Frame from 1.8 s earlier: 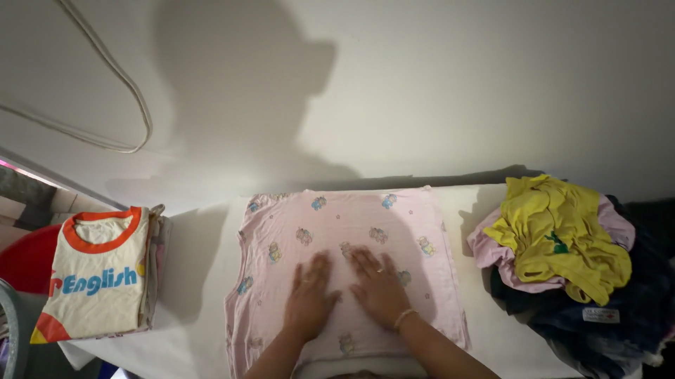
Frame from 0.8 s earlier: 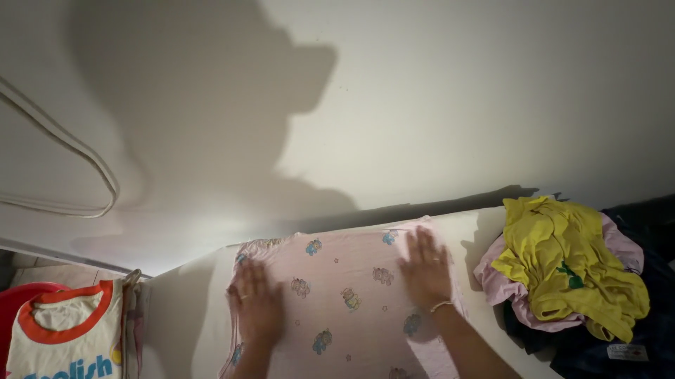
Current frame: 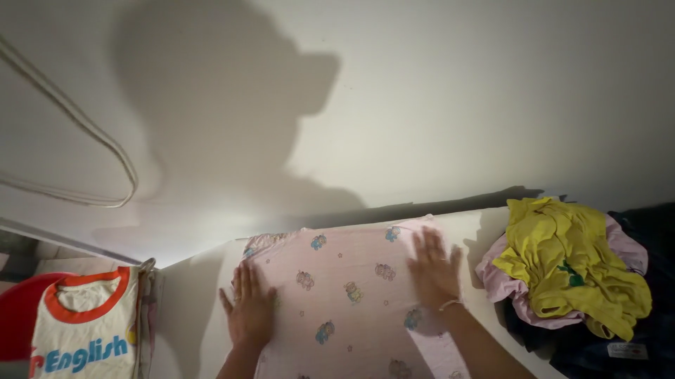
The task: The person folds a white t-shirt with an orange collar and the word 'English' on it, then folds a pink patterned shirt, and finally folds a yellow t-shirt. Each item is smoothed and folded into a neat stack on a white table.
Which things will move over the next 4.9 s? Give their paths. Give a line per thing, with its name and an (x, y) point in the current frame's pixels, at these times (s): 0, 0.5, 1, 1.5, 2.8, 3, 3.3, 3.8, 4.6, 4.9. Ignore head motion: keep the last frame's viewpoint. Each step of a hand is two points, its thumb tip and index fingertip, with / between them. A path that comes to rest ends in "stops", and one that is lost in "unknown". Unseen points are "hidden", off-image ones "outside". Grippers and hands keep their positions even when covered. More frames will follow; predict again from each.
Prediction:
pink patterned shirt: (348, 302) (348, 302) (338, 304) (343, 301) (345, 286) (350, 292) stops
left hand: (274, 287)/(253, 264) (258, 369)/(239, 339) outside/(232, 376) outside (237, 341)/(227, 333) (239, 334)/(231, 334) (232, 335)/(226, 334) (228, 340)/(215, 324) (259, 357)/(255, 350) (282, 348)/(276, 344)
right hand: (406, 260)/(413, 231) (416, 351)/(416, 314) outside/(469, 378) outside/(473, 377) (448, 304)/(445, 290) (453, 305)/(453, 298) (447, 305)/(450, 299) (460, 317)/(452, 296) (294, 340)/(294, 331) (309, 325)/(300, 323)

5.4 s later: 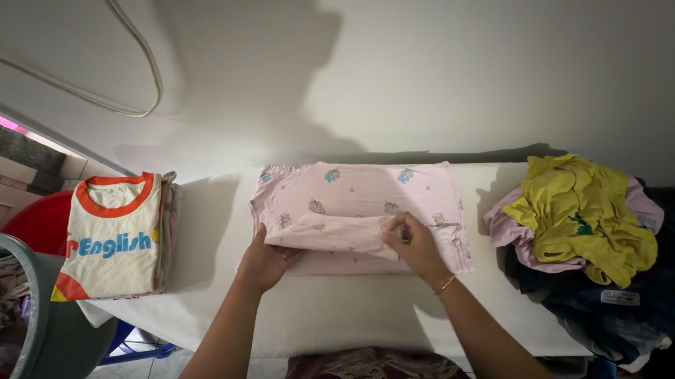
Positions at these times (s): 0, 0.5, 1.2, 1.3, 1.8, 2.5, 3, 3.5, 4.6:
left hand: (263, 227)/(286, 227) (271, 240)/(286, 240) (258, 243)/(260, 252) (291, 242)/(292, 238) (327, 251)/(322, 218) (332, 257)/(328, 225) (274, 251)/(269, 224) (309, 257)/(307, 225) (271, 178)/(267, 172)
right hand: (383, 237)/(387, 233) (394, 244)/(387, 234) (392, 248)/(385, 234) (392, 246)/(385, 234) (401, 252)/(398, 228) (372, 262)/(369, 232) (372, 265)/(373, 232) (451, 259)/(464, 230) (441, 173)/(453, 157)

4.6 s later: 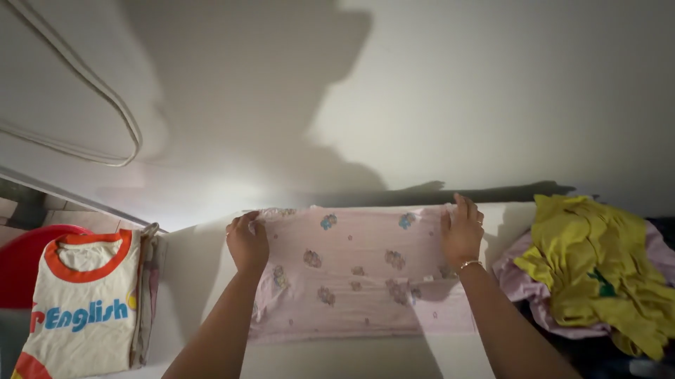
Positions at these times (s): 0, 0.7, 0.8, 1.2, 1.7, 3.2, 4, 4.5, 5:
pink patterned shirt: (359, 274) (352, 278) (352, 282) (350, 297) (344, 299) (367, 294) (358, 287) (358, 295) (358, 295)
left hand: (259, 223)/(255, 215) (247, 230)/(249, 225) (239, 254)/(238, 244) (238, 294)/(240, 283) (241, 263)/(237, 262) (271, 277)/(279, 265) (250, 253)/(245, 251) (300, 282)/(312, 269) (288, 286)/(291, 267)
right hand: (442, 215)/(455, 196) (461, 237)/(459, 228) (471, 263)/(467, 255) (458, 303)/(457, 295) (304, 213)/(314, 209) (319, 361)/(315, 357) (470, 257)/(483, 258) (446, 277)/(455, 255) (395, 303)/(403, 276)

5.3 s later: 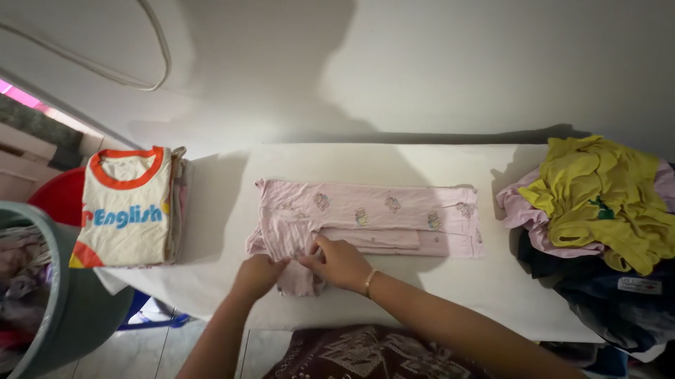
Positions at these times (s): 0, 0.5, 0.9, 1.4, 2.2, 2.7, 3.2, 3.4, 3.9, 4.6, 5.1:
left hand: (286, 258)/(274, 270) (302, 261)/(300, 251) (284, 198)/(284, 199) (279, 189)/(277, 191) (340, 238)/(341, 233) (278, 203)/(264, 194) (267, 197)/(260, 189) (312, 208)/(311, 196) (352, 217)/(336, 187) (366, 218)/(361, 188) (311, 203)/(292, 180)
right hand: (305, 262)/(317, 256) (314, 281)/(317, 265) (404, 216)/(408, 208) (409, 216)/(407, 196) (407, 229)/(410, 193) (392, 220)/(391, 195) (382, 229)/(383, 201) (381, 228)/(383, 202) (385, 229)/(399, 196) (379, 223)/(379, 195) (446, 217)/(460, 192)

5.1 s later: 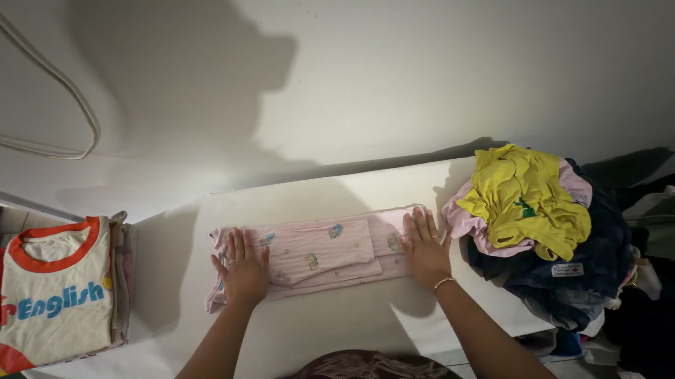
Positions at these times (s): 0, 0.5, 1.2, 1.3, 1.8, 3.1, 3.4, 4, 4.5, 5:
pink patterned shirt: (323, 254) (323, 254) (320, 259) (321, 258) (290, 261) (263, 270) stops
left hand: (267, 248)/(244, 228) (314, 256)/(297, 228) (383, 259)/(361, 229) (388, 265)/(365, 234) (337, 245)/(342, 233) (184, 258)/(228, 240) (176, 250)/(198, 242) (255, 268)/(245, 240) (236, 259)/(236, 235) (251, 253)/(229, 231)
right hand: (400, 238)/(408, 212) (365, 253)/(368, 221) (404, 240)/(428, 230) (406, 237)/(422, 228) (343, 247)/(352, 228) (283, 275)/(283, 241) (282, 275)/(279, 244) (280, 277)/(288, 240) (276, 273)/(280, 237) (281, 271)/(289, 234)

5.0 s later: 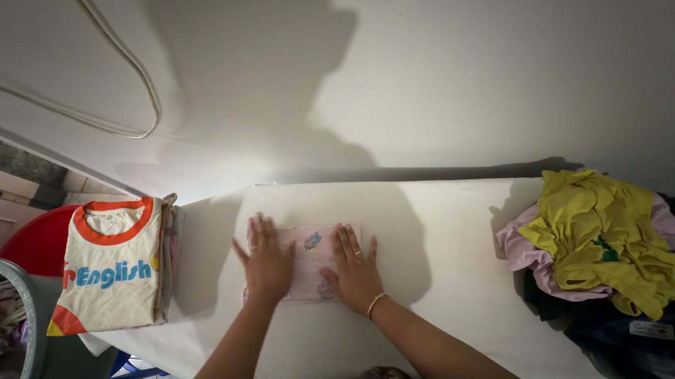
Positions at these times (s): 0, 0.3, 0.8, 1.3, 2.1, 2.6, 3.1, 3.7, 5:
pink patterned shirt: (306, 263) (306, 263) (306, 263) (306, 263) (362, 232) (390, 251) (389, 261) stops
left hand: (294, 247)/(275, 221) (314, 262)/(307, 232) (309, 272)/(297, 243) (258, 275)/(236, 258) (350, 243)/(358, 225) (341, 279)/(354, 283) (385, 306)/(353, 266) (390, 310)/(352, 268) (393, 317)/(351, 268)
right hand: (323, 270)/(335, 233) (327, 275)/(329, 241) (331, 276)/(333, 243) (371, 273)/(375, 256) (353, 285)/(346, 247) (369, 311)/(365, 277) (374, 280)/(364, 256) (378, 264)/(369, 236) (378, 255)/(371, 226)

